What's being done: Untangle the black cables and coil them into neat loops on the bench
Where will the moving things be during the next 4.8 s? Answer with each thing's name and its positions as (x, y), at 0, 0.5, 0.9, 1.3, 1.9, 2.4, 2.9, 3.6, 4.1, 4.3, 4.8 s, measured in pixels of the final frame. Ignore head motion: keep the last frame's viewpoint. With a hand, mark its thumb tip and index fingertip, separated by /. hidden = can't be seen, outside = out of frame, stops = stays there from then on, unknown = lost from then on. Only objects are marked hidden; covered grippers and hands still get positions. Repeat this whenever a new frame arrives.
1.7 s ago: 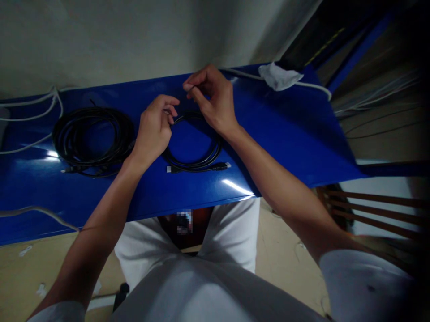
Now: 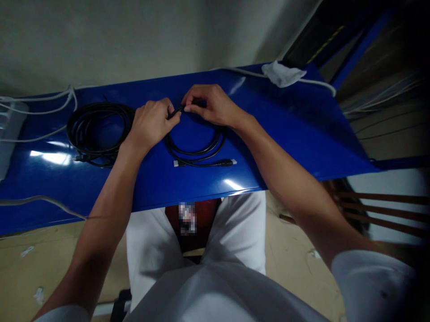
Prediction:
left hand: (179, 116)/(173, 114) (177, 107)/(174, 104) (176, 100)/(171, 99) (184, 106)/(185, 98) (189, 105)/(189, 103) (187, 106)/(186, 105) (185, 104)/(182, 101) (187, 101)/(182, 101) (186, 101)/(179, 100) (186, 102)/(179, 100) (186, 105)/(179, 102)
right hand: (180, 113)/(187, 108) (183, 105)/(192, 103) (183, 99)/(194, 94) (182, 102)/(189, 97) (184, 116)/(186, 102) (183, 118)/(185, 104) (185, 117)/(188, 106) (190, 118)/(190, 106) (184, 113)/(184, 105) (184, 112)/(183, 99) (187, 119)/(188, 108)

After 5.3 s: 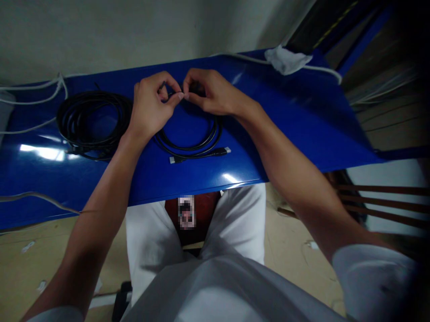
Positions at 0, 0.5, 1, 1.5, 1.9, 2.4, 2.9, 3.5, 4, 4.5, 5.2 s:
left hand: (185, 95)/(178, 93) (188, 88)/(178, 92) (189, 87)/(177, 93) (187, 91)/(180, 93) (184, 94)/(182, 94) (183, 94)/(179, 94) (186, 93)/(178, 93) (185, 93)/(183, 93) (182, 98)/(173, 89) (182, 96)/(176, 94) (180, 93)/(179, 94)
right hand: (182, 105)/(185, 98) (185, 97)/(186, 97) (182, 99)/(182, 99) (182, 100)/(186, 92) (180, 104)/(185, 92) (183, 101)/(181, 92) (182, 100)/(181, 94) (183, 99)/(184, 93) (183, 104)/(180, 95) (181, 94)/(180, 95) (182, 89)/(183, 89)

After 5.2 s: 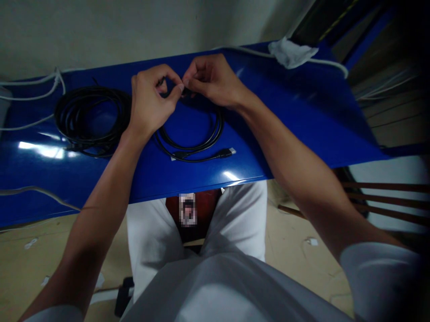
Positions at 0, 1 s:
right hand: (183, 84)/(184, 84) (180, 92)/(184, 88)

